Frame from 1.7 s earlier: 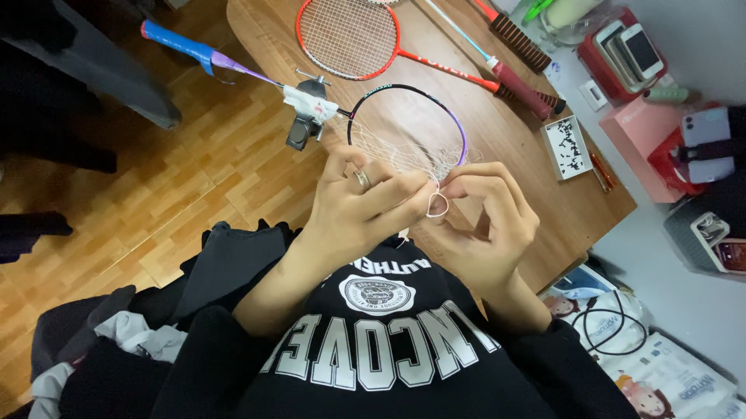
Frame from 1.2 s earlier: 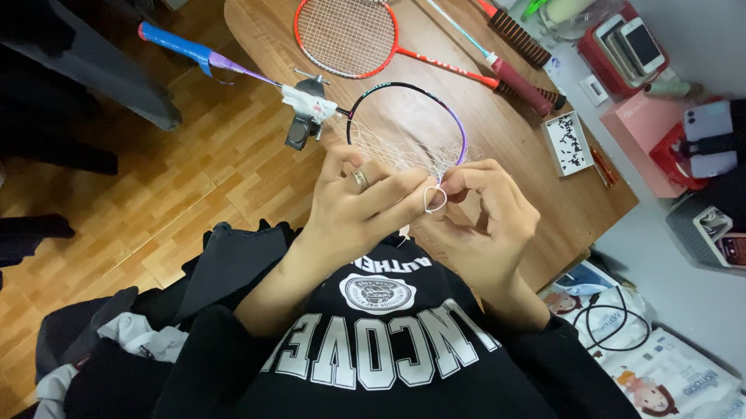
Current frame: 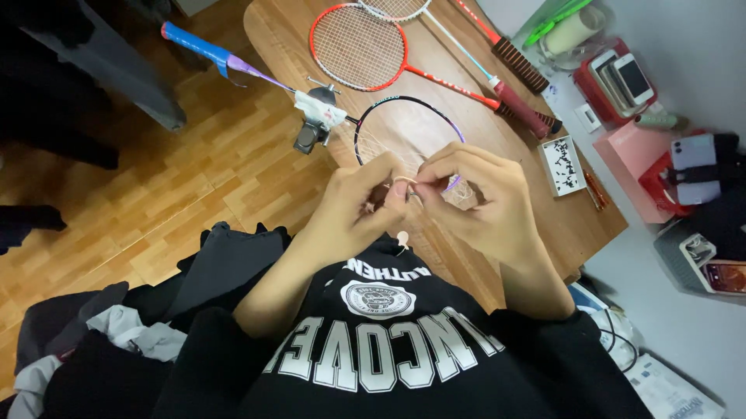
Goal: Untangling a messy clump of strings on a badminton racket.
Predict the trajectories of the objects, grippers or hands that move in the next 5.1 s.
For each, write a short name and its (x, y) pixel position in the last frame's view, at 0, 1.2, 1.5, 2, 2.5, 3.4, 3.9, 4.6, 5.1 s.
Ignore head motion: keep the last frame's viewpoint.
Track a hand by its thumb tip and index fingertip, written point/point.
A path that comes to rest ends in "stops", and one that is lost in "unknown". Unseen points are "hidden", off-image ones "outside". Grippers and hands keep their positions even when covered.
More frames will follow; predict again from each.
tangled white racket string: (414, 184) (433, 186) (433, 191) (432, 189) (444, 180) (433, 164) stops
left hand: (401, 182)/(398, 203) (445, 208)/(452, 189) (443, 208)/(448, 196) (440, 202)/(444, 185) (422, 195)/(437, 176) (313, 103)/(315, 92) (232, 83)/(229, 83) (257, 91)/(277, 94) (242, 87)/(266, 96)
right hand: (412, 187)/(421, 188) (476, 154)/(468, 147) (477, 160)/(480, 143) (474, 156)/(482, 157) (487, 129)/(493, 131) (527, 119)/(532, 121) (615, 154)/(643, 140) outside (579, 114)/(575, 112)

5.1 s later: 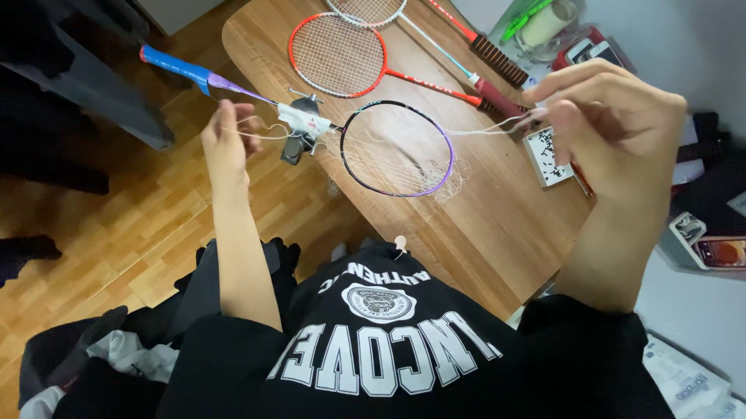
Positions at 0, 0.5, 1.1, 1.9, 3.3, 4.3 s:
tangled white racket string: (414, 165) (414, 178) (412, 182) (416, 183) (379, 180) (401, 172)
left hand: (224, 102)/(249, 109) (417, 215)/(412, 148) (386, 190)/(398, 186) (419, 188)/(425, 166) (344, 151)/(354, 160) (409, 212)/(409, 178)
right hand: (548, 110)/(545, 108) (427, 170)/(434, 166) (420, 186)/(423, 178) (445, 139)/(430, 164) (395, 198)/(406, 200) (413, 203)/(416, 193)

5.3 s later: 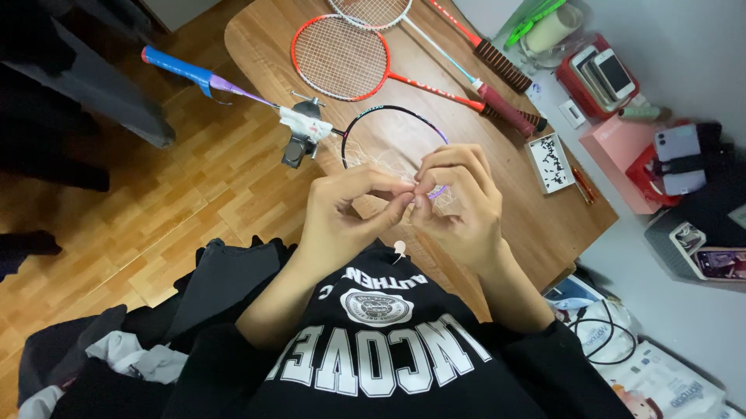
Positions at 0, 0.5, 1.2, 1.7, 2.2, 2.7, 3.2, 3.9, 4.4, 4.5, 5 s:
tangled white racket string: (410, 184) (414, 186) (417, 192) (421, 201) (427, 206) (431, 201) (420, 193) (415, 201) (414, 202) (415, 202) (415, 194)
left hand: (414, 201)/(412, 191) (414, 199)/(415, 194) (421, 197)/(422, 195) (423, 197)/(423, 198) (427, 201)/(428, 199) (423, 201)/(425, 198) (422, 206)/(428, 206) (423, 217)/(423, 213) (425, 219)/(414, 213) (427, 221)/(416, 212) (428, 228)/(424, 210)
right hand: (413, 182)/(419, 185) (414, 190)/(427, 191) (424, 189)/(428, 199) (427, 199)/(433, 194) (431, 196)/(434, 205) (443, 194)/(442, 199) (431, 197)/(439, 198) (438, 216)/(439, 211) (436, 214)/(438, 210) (436, 214)/(438, 210) (432, 210)/(441, 203)

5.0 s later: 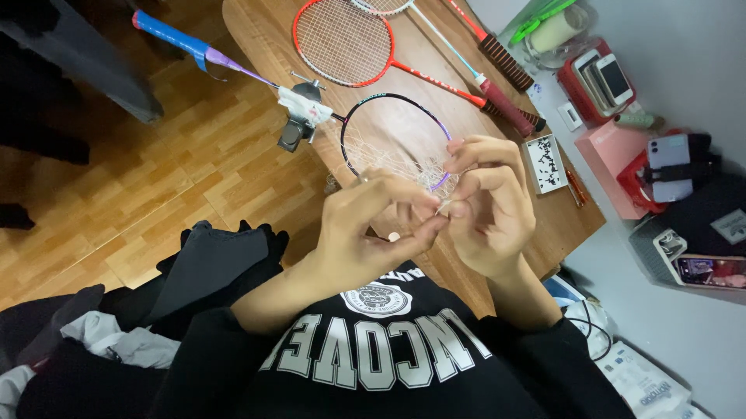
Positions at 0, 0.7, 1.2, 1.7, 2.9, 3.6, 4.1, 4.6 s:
left hand: (439, 219)/(439, 200) (433, 202)/(439, 195) (430, 203)/(432, 199) (429, 203)/(425, 199) (437, 209)/(430, 197) (436, 194)/(445, 191) (429, 190)/(436, 186) (425, 185)/(434, 185)
right hand: (446, 201)/(454, 194) (448, 197)/(446, 193) (439, 208)/(438, 200) (430, 204)/(445, 201) (438, 213)/(440, 208) (446, 187)/(452, 195) (436, 181)/(443, 193) (435, 187)/(441, 195)

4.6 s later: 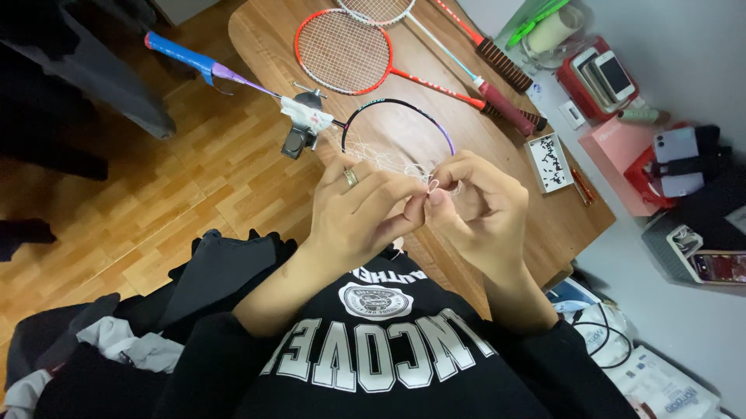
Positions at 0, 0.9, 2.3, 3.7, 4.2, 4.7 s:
left hand: (418, 187)/(426, 186) (418, 213)/(419, 201) (424, 203)/(429, 198) (435, 207)/(436, 199) (434, 198)/(430, 196) (434, 198)/(433, 197)
right hand: (429, 188)/(435, 196) (425, 192)/(429, 195) (429, 190)/(432, 187) (443, 181)/(452, 193) (440, 178)/(446, 188) (445, 186)/(452, 192)

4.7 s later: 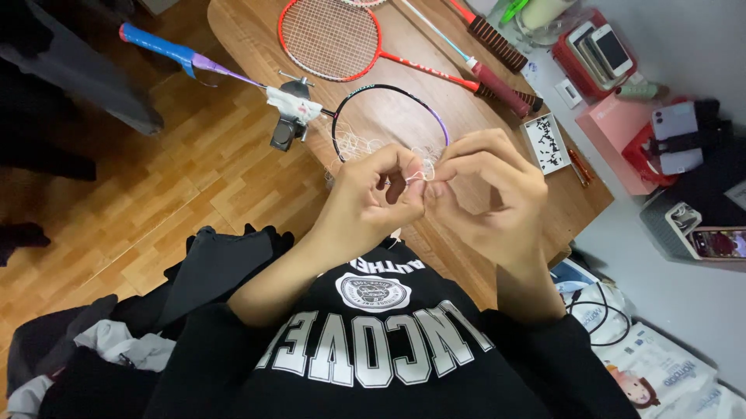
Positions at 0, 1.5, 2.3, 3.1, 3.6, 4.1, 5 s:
tangled white racket string: (417, 169) (423, 177) (429, 181) (436, 182) (434, 182) (431, 181) (402, 173)
left hand: (422, 189)/(420, 187) (419, 197)/(424, 177) (430, 214)/(437, 211) (439, 218)/(443, 185) (420, 220)/(428, 186) (422, 224)/(420, 216) (387, 207)/(388, 223)
right hand: (432, 176)/(439, 182) (441, 188)/(436, 187) (436, 211)/(440, 212) (439, 209)/(446, 211) (440, 220)/(451, 209) (422, 225)/(438, 212) (383, 228)/(399, 220)

